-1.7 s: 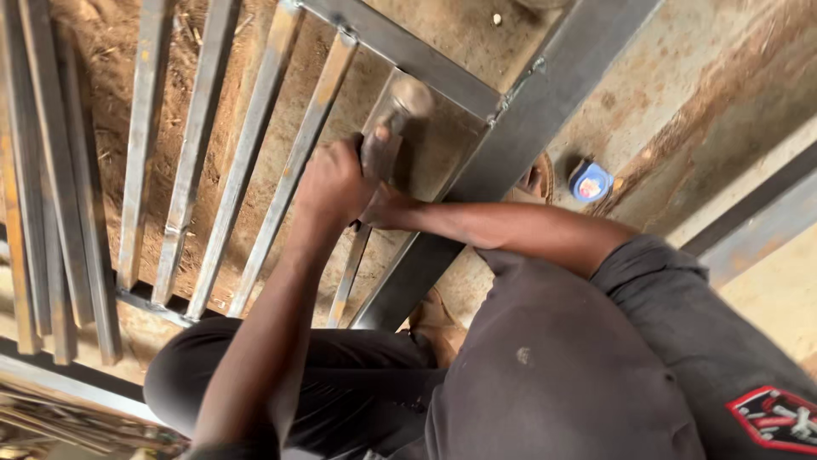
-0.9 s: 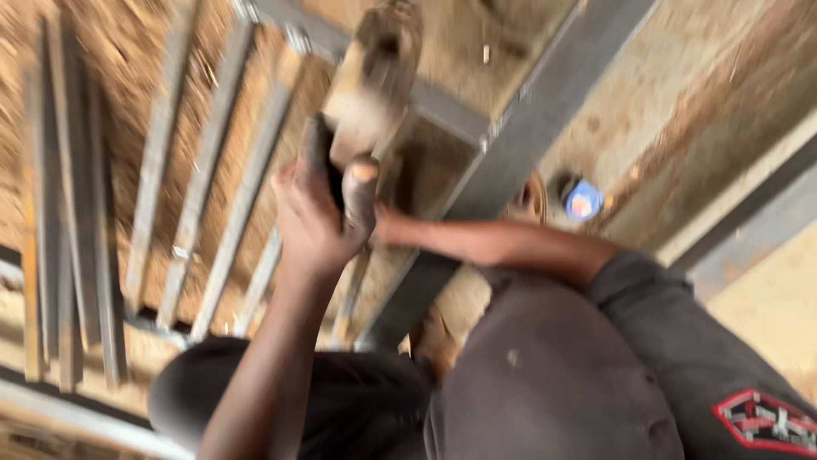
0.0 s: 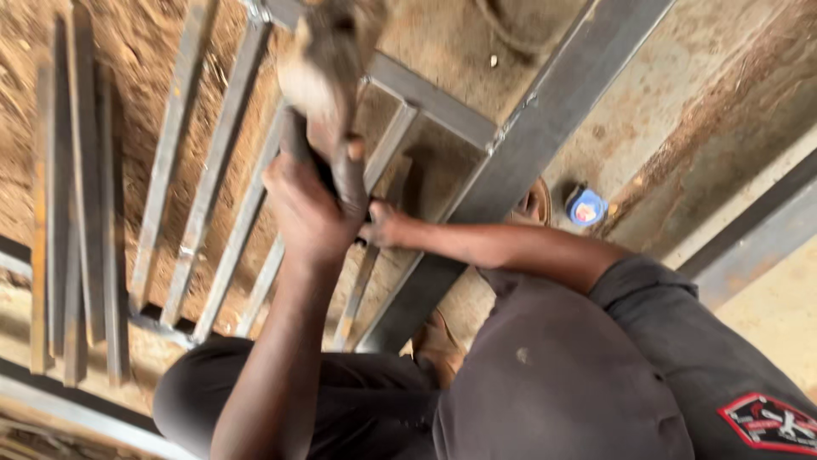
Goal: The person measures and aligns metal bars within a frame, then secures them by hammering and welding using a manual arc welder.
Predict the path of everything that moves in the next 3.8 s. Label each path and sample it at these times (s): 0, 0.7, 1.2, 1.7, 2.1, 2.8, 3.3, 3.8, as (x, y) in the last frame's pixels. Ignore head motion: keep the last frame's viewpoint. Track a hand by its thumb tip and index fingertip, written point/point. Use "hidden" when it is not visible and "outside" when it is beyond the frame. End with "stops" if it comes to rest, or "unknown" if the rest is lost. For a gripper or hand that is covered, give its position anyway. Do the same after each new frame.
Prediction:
hammer with metal handle: (327, 115) (423, 208) (405, 186) (454, 122) (486, 147) (499, 85) (490, 145) (468, 147)
square steel bar: (370, 172) (348, 203) (348, 203) (348, 203) (343, 222) (339, 223) (345, 243) (329, 249)
left hand: (346, 152)/(316, 118) (421, 209)/(410, 194) (416, 188)/(387, 198) (440, 197)/(413, 158) (369, 187)/(358, 176) (359, 171)/(361, 170) (366, 173)/(370, 177) (357, 167)/(361, 168)
right hand: (349, 223)/(353, 213) (359, 224)/(359, 216) (368, 213)/(367, 209) (431, 123)/(439, 110) (466, 156)/(482, 143) (500, 114)/(511, 112) (466, 145)/(487, 122) (453, 138)/(458, 95)

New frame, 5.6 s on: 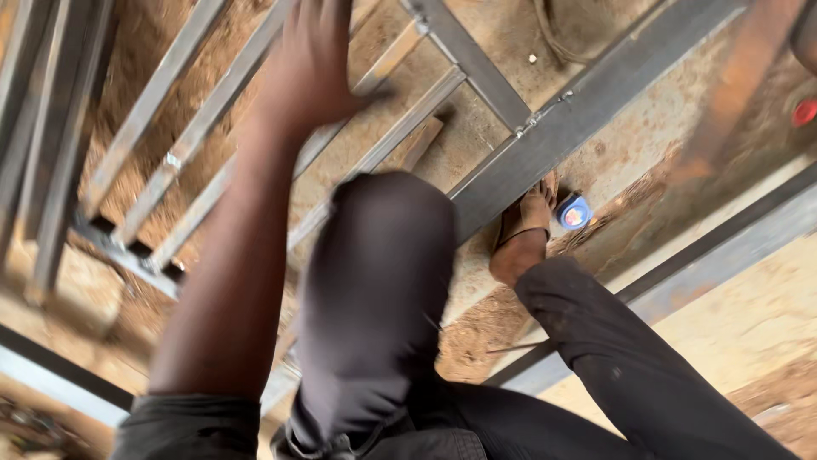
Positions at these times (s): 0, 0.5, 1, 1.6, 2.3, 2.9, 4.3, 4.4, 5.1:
hammer with metal handle: (747, 64) (637, 159) (442, 189) (497, 243) (508, 232) (410, 170) (490, 171) (437, 159) (457, 155)
square steel bar: (357, 172) (376, 159) (369, 169) (362, 185) (360, 183) (356, 183) (351, 179) stops
left hand: (397, 91)/outside (385, 172)/(346, 92) (385, 167)/(345, 88) (383, 172)/(340, 95) (367, 191)/(327, 111) (370, 188)/(325, 109) (387, 161)/(378, 154) (386, 165)/(375, 158) (389, 154)/(379, 149)
right hand: (607, 80)/(609, 102) (693, 47)/(648, 76) (475, 163)/(449, 164) (547, 219)/(525, 217) (507, 193)/(492, 190) (423, 150)/(408, 153) (464, 154)/(498, 156) (434, 145)/(461, 145) (447, 147)/(463, 149)

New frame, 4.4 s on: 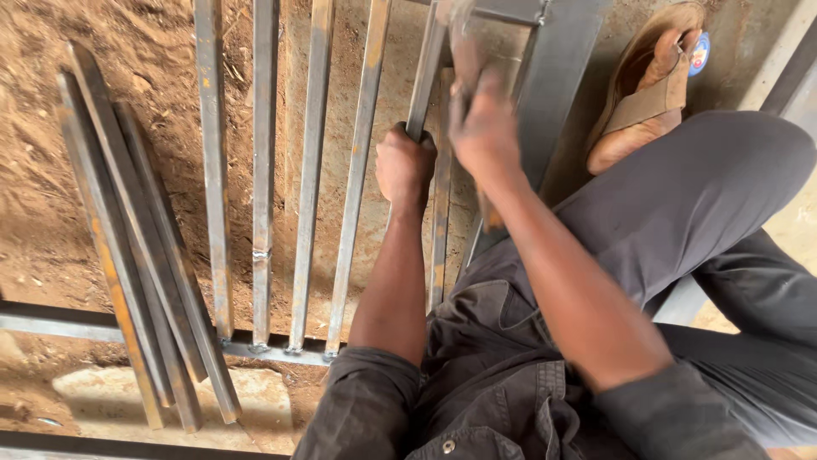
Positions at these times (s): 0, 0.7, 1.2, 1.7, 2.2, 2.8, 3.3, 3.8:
hammer with metal handle: (472, 89) (491, 72) (477, 88) (569, 109) (529, 98) hidden hidden hidden
square steel bar: (405, 166) (403, 163) (403, 165) (404, 162) (406, 167) (406, 164) (407, 156) (408, 146)
left hand: (425, 135)/(410, 137) (421, 123)/(409, 126) (419, 121)/(408, 125) (420, 133)/(407, 130) (435, 125)/(406, 133) (427, 124)/(417, 137) (421, 165)/(417, 175) (414, 162)/(400, 171)
right hand: (462, 76)/(488, 58) (476, 69)/(491, 62) (470, 77)/(485, 75) (590, 92)/(558, 101) (525, 65)/(513, 88) outside (386, 66)/(393, 98) (391, 85)/(398, 92)

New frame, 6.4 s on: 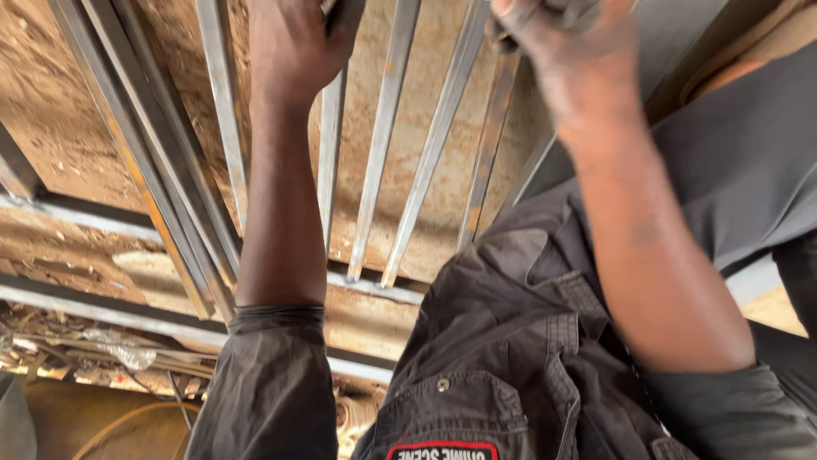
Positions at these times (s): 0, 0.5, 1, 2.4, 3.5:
square steel bar: (453, 96) (462, 57) (477, 42) (460, 76) (462, 124)
white tape measure: (325, 6) outside outside outside outside
right hand: (497, 3)/outside (452, 0)/outside (462, 19)/outside (456, 12)/(474, 9) (468, 9)/(459, 19)

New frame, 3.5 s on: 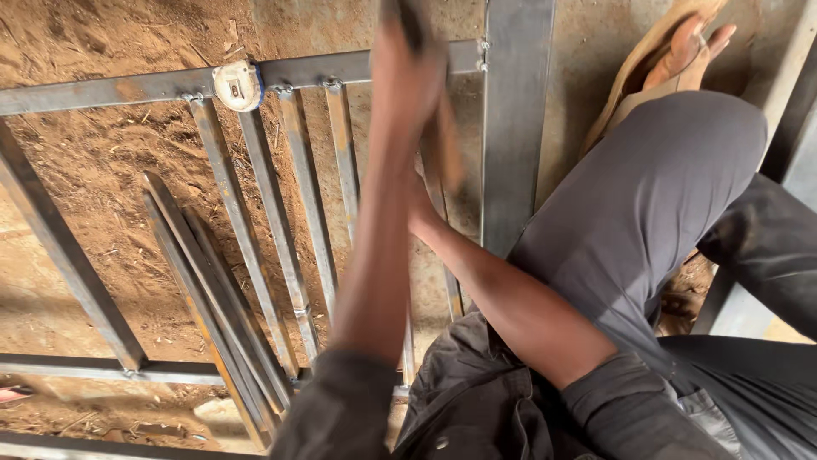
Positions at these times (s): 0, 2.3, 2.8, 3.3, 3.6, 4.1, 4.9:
hammer with metal handle: (428, 70) (260, 41) outside stops
welding electrode holder with cable: hidden hidden hidden outside (459, 149) (456, 127) (453, 126)
left hand: (440, 41)/(412, 8) (315, 25)/(307, 18) (397, 176)/(330, 156) (422, 192)/(398, 191) (419, 192)/(407, 198) stops
right hand: (385, 159)/(387, 165) (377, 129)/(400, 81) unknown

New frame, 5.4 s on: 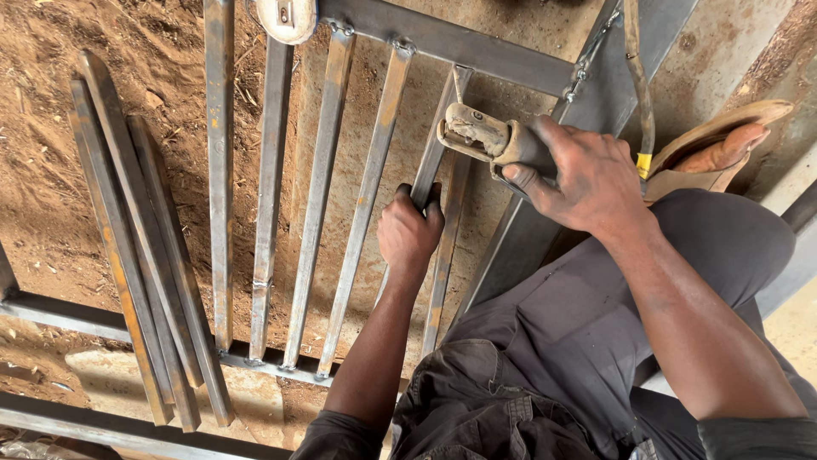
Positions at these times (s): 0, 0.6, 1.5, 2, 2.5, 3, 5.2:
welding electrode holder with cable: (521, 148) (526, 144) (529, 128) (546, 119) (533, 113) (525, 136) (739, 69)
right hand: (504, 178)/(536, 129) (504, 168)/(537, 113) (515, 149)/(550, 106) (536, 134)/(553, 108) (536, 149)/(555, 110) (520, 153)/(556, 102) (763, 63)/(748, 80)

